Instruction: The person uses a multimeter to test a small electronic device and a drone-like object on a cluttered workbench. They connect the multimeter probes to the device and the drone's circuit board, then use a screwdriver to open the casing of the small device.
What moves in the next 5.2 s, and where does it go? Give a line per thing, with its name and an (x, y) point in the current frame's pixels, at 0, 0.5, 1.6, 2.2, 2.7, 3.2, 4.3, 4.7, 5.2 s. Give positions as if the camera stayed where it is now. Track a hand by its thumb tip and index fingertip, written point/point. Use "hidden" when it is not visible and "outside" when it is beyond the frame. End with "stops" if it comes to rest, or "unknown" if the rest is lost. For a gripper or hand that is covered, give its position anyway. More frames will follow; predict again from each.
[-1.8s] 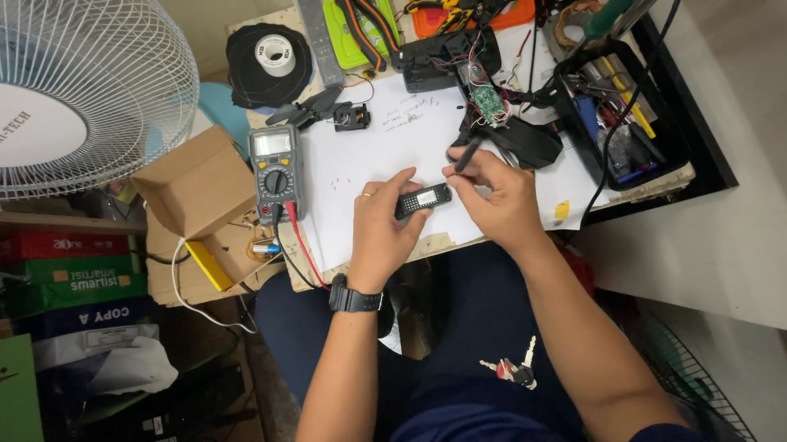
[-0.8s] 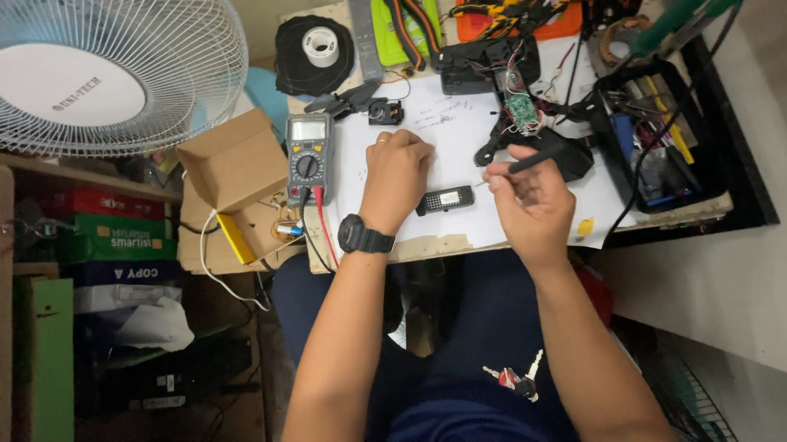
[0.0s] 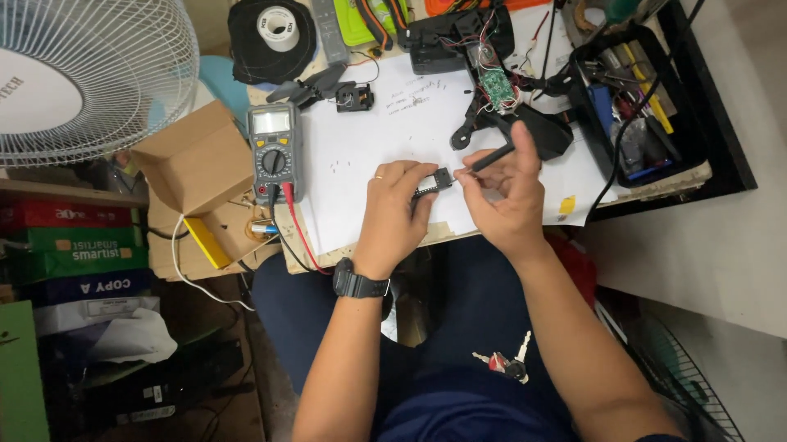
black-handled precision screwdriver: (484, 161) (453, 169) (461, 165) (452, 171) (462, 161) (448, 166) (491, 159) (497, 152) (488, 153)
left hand: (430, 196)/(434, 169) (429, 197)/(434, 170) (429, 196)/(435, 169) (427, 196)/(434, 169) (427, 195)/(433, 169) (442, 202)/(442, 173) (447, 186)/(435, 179) (436, 174)/(431, 173) (395, 140)/(396, 126)
right hand: (466, 176)/(526, 121) (444, 172)/(443, 155) (460, 166)/(449, 143) (457, 163)/(447, 145) (456, 174)/(447, 154) (443, 177)/(446, 163) (472, 168)/(475, 151) (475, 162)/(485, 143) (468, 167)/(475, 148)

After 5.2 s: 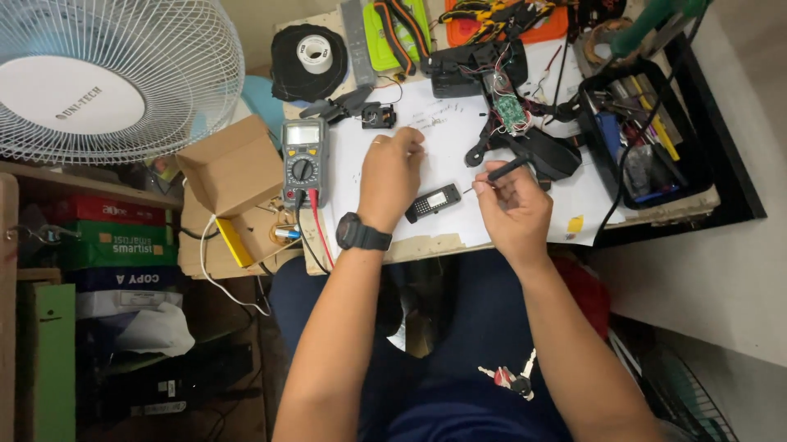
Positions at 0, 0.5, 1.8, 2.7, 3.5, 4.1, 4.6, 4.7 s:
small black battery module with white label: (434, 201) (437, 199) (447, 184) (438, 188) (438, 195) (437, 201) (443, 199) (443, 199)
black-handled precision screwdriver: (502, 171) (497, 183) hidden hidden (495, 179) (504, 171) (486, 173) (480, 176)
left hand: (415, 156)/(417, 143) (440, 216)/(436, 168) (431, 195)/(423, 156) (434, 203)/(417, 171) (433, 207)/(425, 182) (429, 217)/(420, 188) (440, 206)/(446, 194) (440, 205)/(447, 194)
right hand: (482, 183)/(489, 165) (503, 195)/(493, 174) (469, 202)/(474, 167) (467, 203)/(466, 171) (494, 182)/(491, 171) (502, 181)/(529, 128) (484, 183)/(496, 142) (481, 184)/(487, 146)

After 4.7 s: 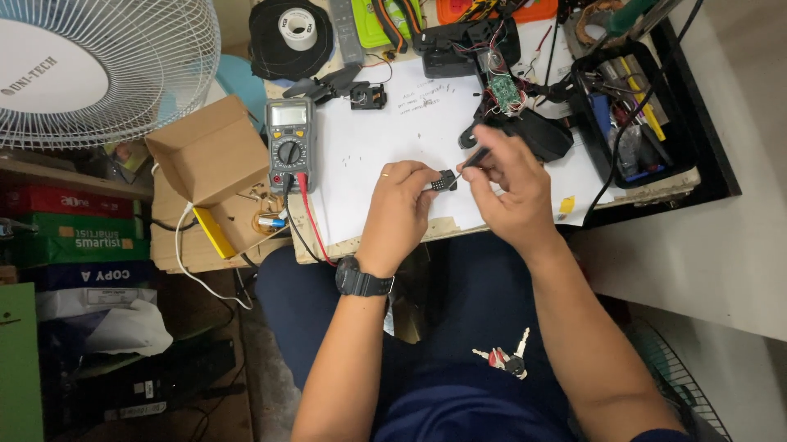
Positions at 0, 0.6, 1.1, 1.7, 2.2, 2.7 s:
black-handled precision screwdriver: (475, 158) (450, 171) (464, 162) (473, 167) (479, 171) (479, 171)
slim metal tool: hidden hidden hidden hidden (569, 164) (515, 158)
right hand: (475, 167)/(483, 127) (447, 173)/(443, 158) (466, 161)/(457, 136) (455, 171)/(447, 157) (586, 158)/(574, 147) (518, 178)/(523, 161)

